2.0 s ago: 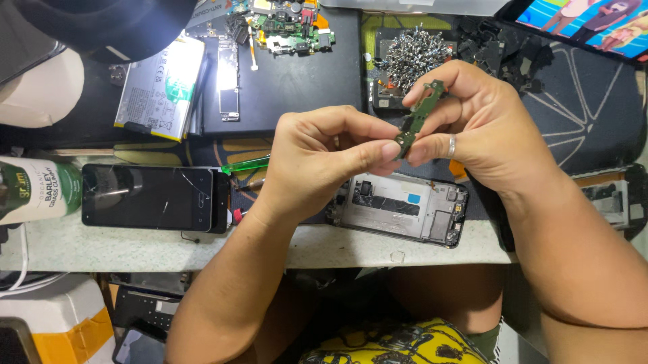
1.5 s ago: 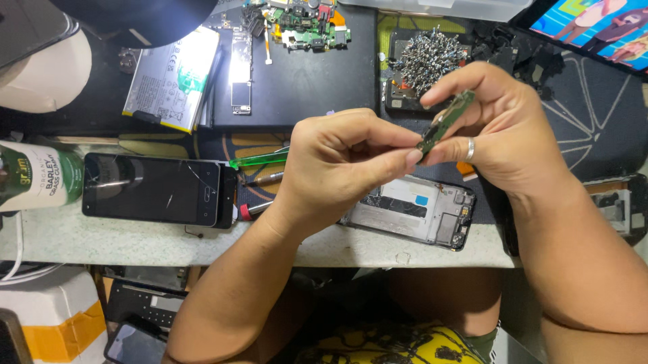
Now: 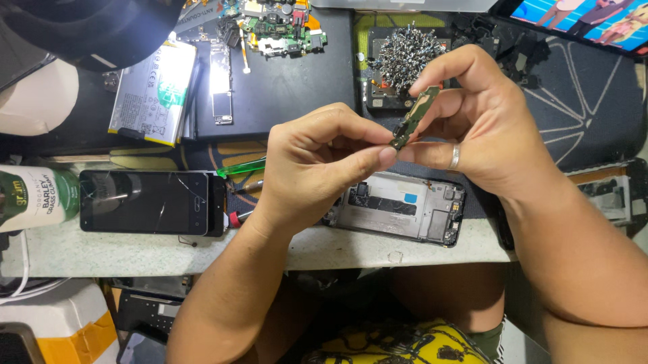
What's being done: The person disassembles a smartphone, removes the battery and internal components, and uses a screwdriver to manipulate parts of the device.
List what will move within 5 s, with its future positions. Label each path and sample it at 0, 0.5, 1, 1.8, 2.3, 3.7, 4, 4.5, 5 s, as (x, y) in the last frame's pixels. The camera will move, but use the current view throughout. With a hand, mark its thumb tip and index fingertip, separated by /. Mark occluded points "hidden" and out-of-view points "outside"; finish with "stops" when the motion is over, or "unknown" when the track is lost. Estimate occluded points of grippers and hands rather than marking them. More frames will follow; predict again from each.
small green circuit board with orange flex cable: (414, 117) (410, 119) (415, 124) (410, 125) (410, 131) (411, 106) stops
left hand: (387, 156)/(384, 142) (384, 153)/(382, 142) (389, 162)/(387, 148) (383, 158)/(383, 146) (386, 165)/(385, 151) (379, 143)/(379, 118) (381, 143)/(381, 107) (382, 138)/(385, 111) (381, 138)/(386, 118)
right hand: (405, 157)/(424, 89) (405, 155)/(423, 89) (406, 155)/(438, 96) (406, 159)/(424, 89) (412, 156)/(428, 103) (400, 140)/(410, 98) (402, 136)/(416, 97) (399, 132)/(411, 98) (402, 135)/(418, 91)

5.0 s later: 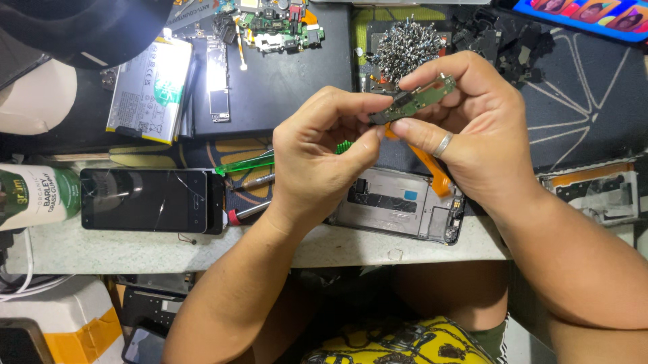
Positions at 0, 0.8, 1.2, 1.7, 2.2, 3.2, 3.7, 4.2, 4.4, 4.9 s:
small green circuit board with orange flex cable: (413, 100) (414, 100) (411, 100) (425, 96) (421, 108) (406, 123) stops
left hand: (379, 132)/(383, 112) (379, 133)/(383, 106) (379, 131)/(382, 104) (385, 132)/(382, 94) (382, 126)/(381, 104) (382, 131)/(360, 84) (381, 133)/(357, 73) (380, 133)/(356, 75) (378, 135)/(343, 76) (378, 133)/(324, 81)
right hand: (401, 129)/(416, 83) (395, 131)/(420, 86) (394, 134)/(419, 88) (408, 118)/(433, 87) (402, 125)/(420, 93) (411, 142)/(431, 122) (410, 144)/(430, 127) (406, 147)/(426, 130) (405, 150)/(424, 128) (397, 139)/(406, 109)

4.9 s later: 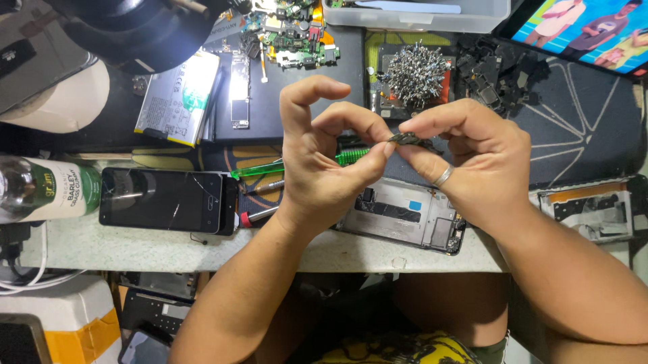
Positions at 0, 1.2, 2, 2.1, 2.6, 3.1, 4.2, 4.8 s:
small green circuit board with orange flex cable: (410, 140) (412, 128) (416, 130) (421, 135) (424, 135) (425, 133) (419, 169) (396, 118)
left hand: (388, 147)/(341, 97) (390, 130)/(342, 58) (391, 143)/(359, 93) (394, 142)/(368, 91) (389, 141)/(395, 122) (388, 145)/(395, 126) (396, 211)/(400, 180) (387, 147)/(395, 131)
right hand: (406, 154)/(415, 126) (408, 139)/(415, 111) (408, 145)/(447, 93) (409, 141)/(444, 80) (409, 154)/(425, 74) (407, 147)/(435, 84) (422, 185)/(400, 95) (485, 84)/(465, 73)

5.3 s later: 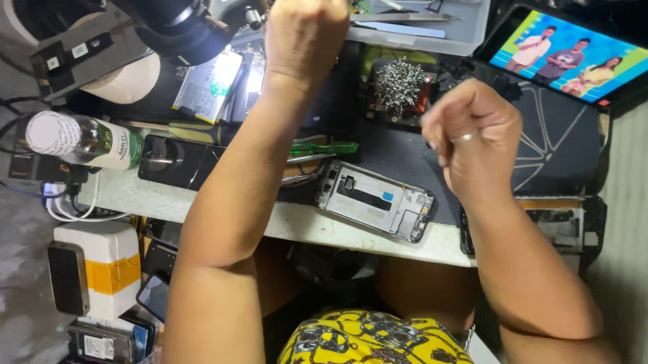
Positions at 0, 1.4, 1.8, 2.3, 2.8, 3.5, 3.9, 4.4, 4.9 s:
opened smartphone frame with silver interior: (375, 200) (375, 200) (375, 200) (376, 182) (391, 162) (386, 147) (385, 151) (384, 155) (380, 148)
left hand: (327, 3)/(333, 6) (311, 48)/(317, 51) (320, 166)/(309, 172) (319, 199)/(315, 179) (334, 188)/(326, 160) (328, 166)/(302, 163) (329, 165)/(299, 161) (328, 165)/(298, 162) (327, 169)/(300, 155)
right hand: (455, 100)/(443, 130) (584, 155)/(593, 151) (479, 232)/(491, 185) (414, 224)/(422, 152) (426, 196)/(450, 96) (413, 144)/(426, 120) (413, 152)/(421, 134) (410, 162)/(419, 144) (409, 141)/(416, 130)

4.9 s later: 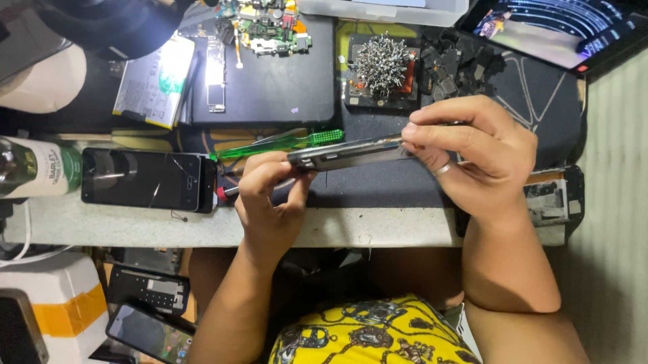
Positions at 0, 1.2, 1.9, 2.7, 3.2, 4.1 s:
opened smartphone frame with silver interior: (373, 150) (372, 159) (360, 165) (358, 163) (347, 162) (351, 159)
metal precision knife: (276, 170) (276, 170) (268, 162) (228, 178) (297, 197) (303, 224)
left hand: (310, 173)/(279, 165) (304, 171)/(282, 164) (251, 172)/(257, 155) (260, 173)/(254, 162) (324, 174)/(288, 176) (348, 199)/(328, 190)
right hand: (406, 141)/(416, 131) (402, 152)/(401, 139) (388, 160)/(381, 145) (383, 161)/(376, 149) (374, 162)/(367, 148) (376, 166)/(362, 154)

